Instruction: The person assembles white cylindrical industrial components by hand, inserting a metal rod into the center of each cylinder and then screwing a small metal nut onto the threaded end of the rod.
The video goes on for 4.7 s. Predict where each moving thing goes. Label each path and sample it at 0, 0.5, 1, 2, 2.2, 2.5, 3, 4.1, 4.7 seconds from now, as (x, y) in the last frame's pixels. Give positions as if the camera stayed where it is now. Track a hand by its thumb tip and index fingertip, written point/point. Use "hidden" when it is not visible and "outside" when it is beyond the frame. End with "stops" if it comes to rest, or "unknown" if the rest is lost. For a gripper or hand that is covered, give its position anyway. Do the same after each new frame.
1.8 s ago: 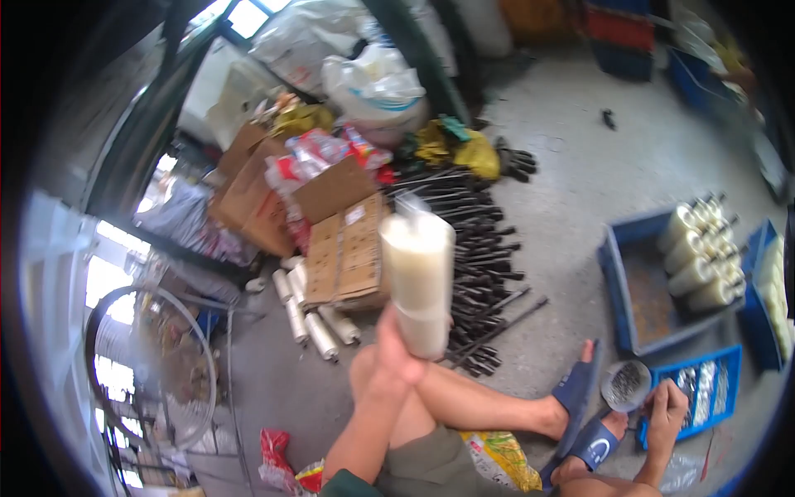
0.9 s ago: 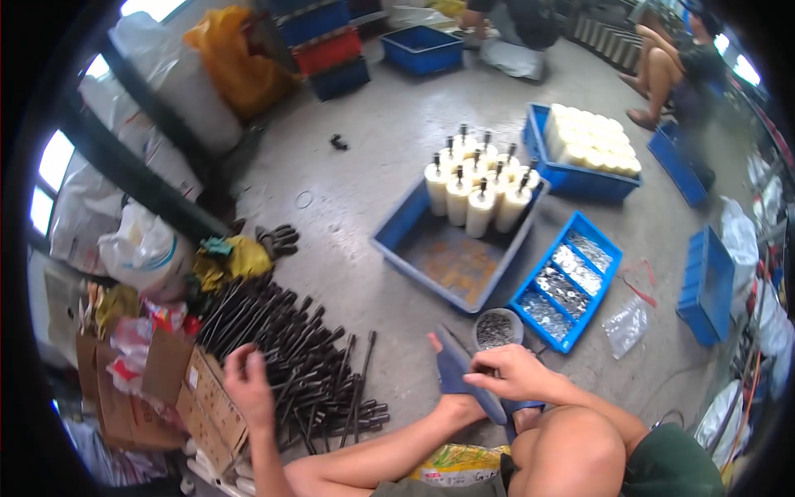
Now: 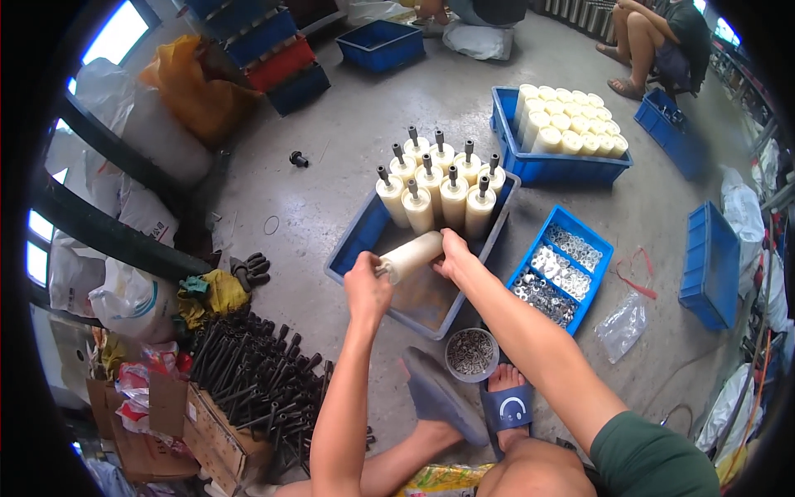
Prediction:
white cylindrical roller with metal rod: (409, 257) (419, 367) (446, 374) (468, 385) (470, 389) (472, 393) (464, 386) (478, 388) (474, 390)
small white plastic sleeve: hidden hidden hidden hidden hidden hidden (534, 262) (524, 369) (525, 373)
left hand: (382, 272)/(375, 262) (401, 356)/(421, 350) (414, 360)/(432, 361) (433, 375)/(451, 379) (438, 376)/(456, 385) (444, 376)/(460, 390) (432, 373)/(451, 381) (441, 375)/(459, 388) (429, 375)/(446, 388)
right hand: (439, 226)/(434, 230) (452, 362)/(450, 312) (578, 277)/(577, 272) (506, 370)/(504, 353) (511, 381)/(509, 364) (513, 393)/(506, 374) (537, 271)/(530, 257) (537, 373)/(517, 364) (534, 371)/(520, 362)

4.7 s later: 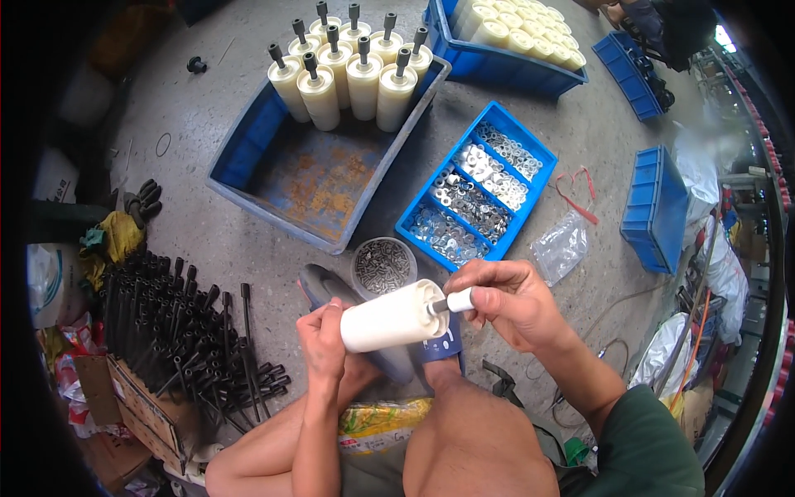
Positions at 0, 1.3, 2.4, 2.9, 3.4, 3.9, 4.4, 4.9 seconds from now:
white cylindrical roller with metal rod: (393, 318) (376, 364) (389, 303) (382, 332) (396, 308) (364, 323) (331, 325) (369, 311)
small white plastic sleeve: (461, 301) (414, 373) (411, 272) (398, 345) (427, 318) (382, 337) (381, 326) (379, 315)
flat metal washer: hidden hidden hidden (467, 236) (416, 339) (390, 342) (332, 338) (387, 317)
left hand: (336, 298)/(358, 314) (346, 318)/(358, 338) (361, 296)/(382, 294) (340, 287)/(373, 300) (349, 270)/(381, 274) (317, 279)/(353, 285) (307, 284)/(346, 292) (316, 276)/(355, 283)
right hand: (473, 298)/(454, 285) (449, 398)/(430, 373) (454, 254)/(460, 248) (474, 240)/(477, 232) (421, 342)/(413, 323) (395, 227)/(389, 230) (387, 278)/(390, 277) (392, 315)/(378, 297)

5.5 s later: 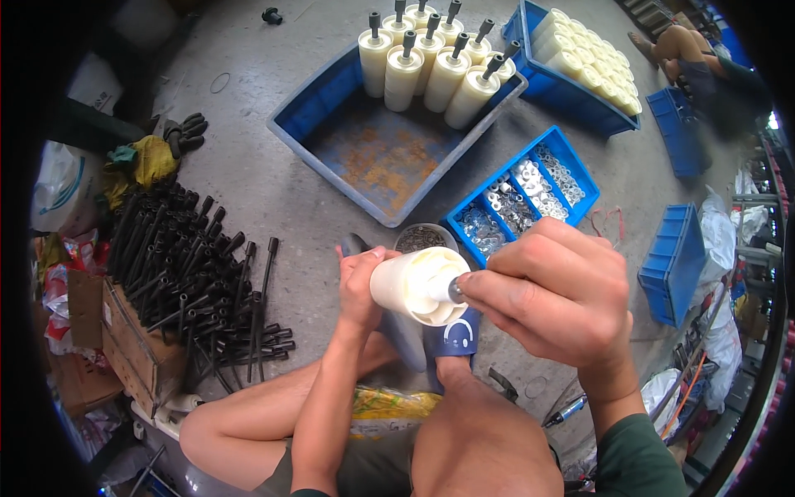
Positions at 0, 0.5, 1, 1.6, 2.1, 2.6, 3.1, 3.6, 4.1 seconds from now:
small white plastic sleeve: (441, 288) (476, 264) (482, 271) (485, 277) (478, 278) (479, 277) (479, 272) (487, 285) (489, 280)
flat metal washer: (456, 291) (493, 262) (499, 270) (502, 276) (501, 274) (499, 273) (497, 271) (502, 275) (507, 279)
small metal screw: (462, 290) (505, 261) (509, 268) (516, 273) (510, 271) (506, 270) (503, 269) (510, 272) (520, 275)
left hand: (375, 249)/(405, 260) (349, 247)/(371, 260) (348, 249)/(369, 264) (353, 250)/(371, 264) (346, 249)/(367, 266) (344, 250)/(365, 263) (346, 249)/(366, 262) (352, 252)/(370, 268) (359, 253)/(375, 268)
right hand: (487, 297)/(483, 276) (513, 269)/(525, 249) (512, 268)/(526, 259) (516, 264)/(529, 273) (505, 274)/(527, 265) (499, 270)/(527, 273) (517, 270)/(528, 238) (503, 288)/(518, 278) (519, 276)/(527, 268)

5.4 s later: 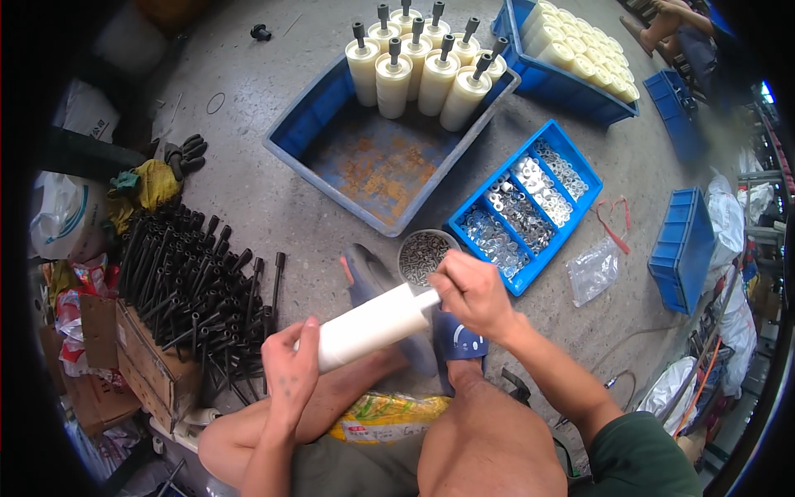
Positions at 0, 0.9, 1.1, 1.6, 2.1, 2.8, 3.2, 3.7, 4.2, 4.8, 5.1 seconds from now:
white cylindrical roller with metal rod: (393, 86) (393, 86) (393, 86) (393, 86) (395, 88) (335, 156) (362, 294) (358, 278) (417, 294) (428, 304) (434, 302)
left hand: (311, 321)/(316, 336) (198, 433)/(200, 425) (205, 429)/(207, 425) (102, 321)/(102, 300) (398, 61)/(389, 37) (259, 208)/(295, 194) (350, 284)/(374, 282) (339, 278)/(358, 271) (372, 276)/(389, 290) (384, 281)/(400, 302) (385, 279)/(397, 299)
right hand: (429, 279)/(445, 282) (380, 324)/(390, 318) (385, 322)/(394, 316) (407, 146)/(407, 138) (403, 104)/(389, 104) (367, 97)/(373, 91) (505, 212)/(506, 199) (546, 211)/(549, 202) (555, 209)/(556, 206) (478, 308)/(477, 284) (538, 181)/(536, 167)

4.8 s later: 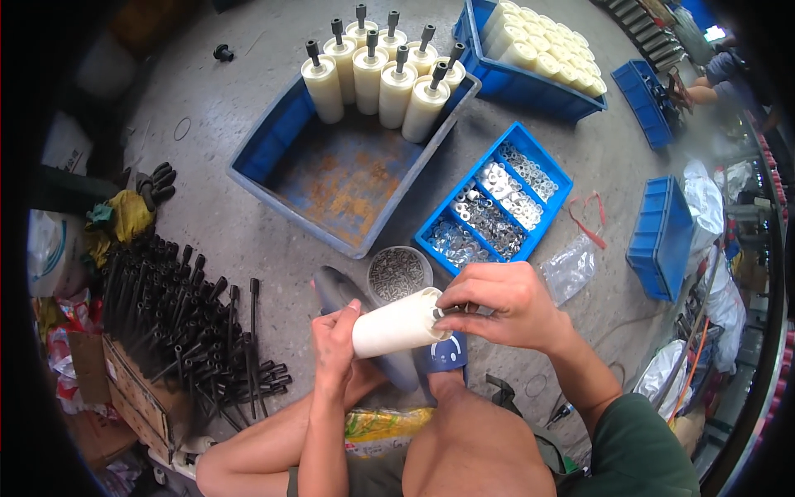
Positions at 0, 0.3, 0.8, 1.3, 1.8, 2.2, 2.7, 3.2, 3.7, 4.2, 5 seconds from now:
white cylindrical roller with metal rod: (399, 324) (405, 322) (400, 320) (405, 320) (403, 332) (405, 318) (400, 317) (385, 321) (374, 334) (313, 346) (416, 320)
small white plastic sleeve: hidden hidden (506, 175) (467, 286) (469, 309) (478, 287) (464, 288) (456, 291) (422, 326) (288, 356) (443, 318)
left hand: (356, 301)/(374, 321) (357, 300)/(371, 318) (353, 301)/(369, 320) (356, 301)/(371, 320) (368, 309)/(383, 328) (345, 309)/(364, 319) (343, 306)/(367, 320) (323, 307)/(343, 319) (320, 312)/(339, 323) (315, 308)/(340, 319) (381, 296)/(401, 299)
right hand: (449, 325)/(445, 302) (507, 186)/(504, 172) (501, 182)/(507, 169) (472, 301)/(467, 275) (478, 320)/(473, 293) (481, 300)/(484, 275) (494, 285)/(494, 258) (456, 306)/(455, 274) (439, 340)/(427, 301) (393, 276)/(395, 271) (473, 253)/(478, 248)

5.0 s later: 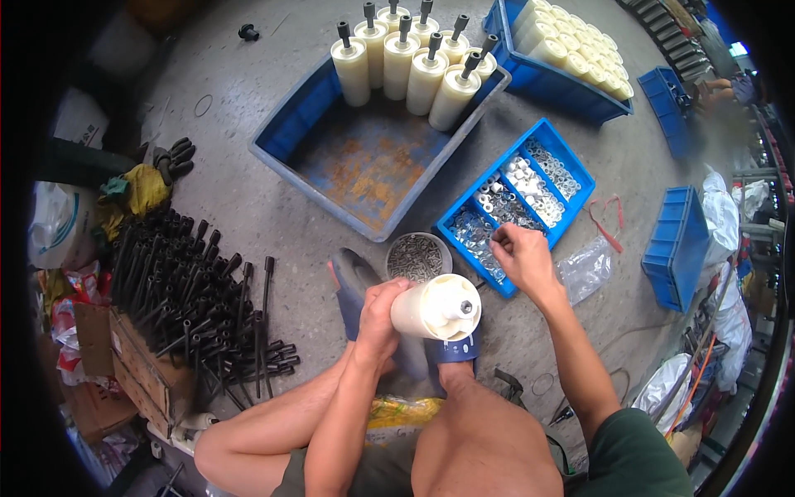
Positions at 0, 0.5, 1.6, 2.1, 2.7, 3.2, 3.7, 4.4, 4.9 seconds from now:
white cylindrical roller with metal rod: (434, 308) (434, 308) (356, 339) (367, 333) (378, 330) (380, 327) (397, 323) (406, 312) (398, 306)
small white plastic sleeve: (460, 308) (456, 309) (346, 357) hidden hidden hidden (407, 332) (433, 315) (440, 300)
flat metal washer: hidden (508, 246) (342, 369) (364, 355) (382, 348) (382, 341) (413, 339) (447, 316) (458, 298)
small metal screw: hidden hidden hidden hidden (439, 263) (445, 283) (432, 338) (453, 317) (466, 303)
left hand: (399, 282)/(418, 286) (399, 280)/(420, 286) (354, 281)/(385, 297) (358, 279)/(385, 294) (361, 277)/(389, 290) (360, 275)/(387, 295) (365, 276)/(396, 291) (365, 280)/(390, 288) (345, 282)/(366, 289)
right hand: (493, 245)/(498, 241) (509, 258)/(509, 248) (412, 271)/(410, 269) (413, 274)/(414, 273) (436, 271)/(443, 255) (462, 283)/(459, 260) (447, 344)/(440, 326) (470, 333)/(465, 314) (476, 306)/(485, 292)

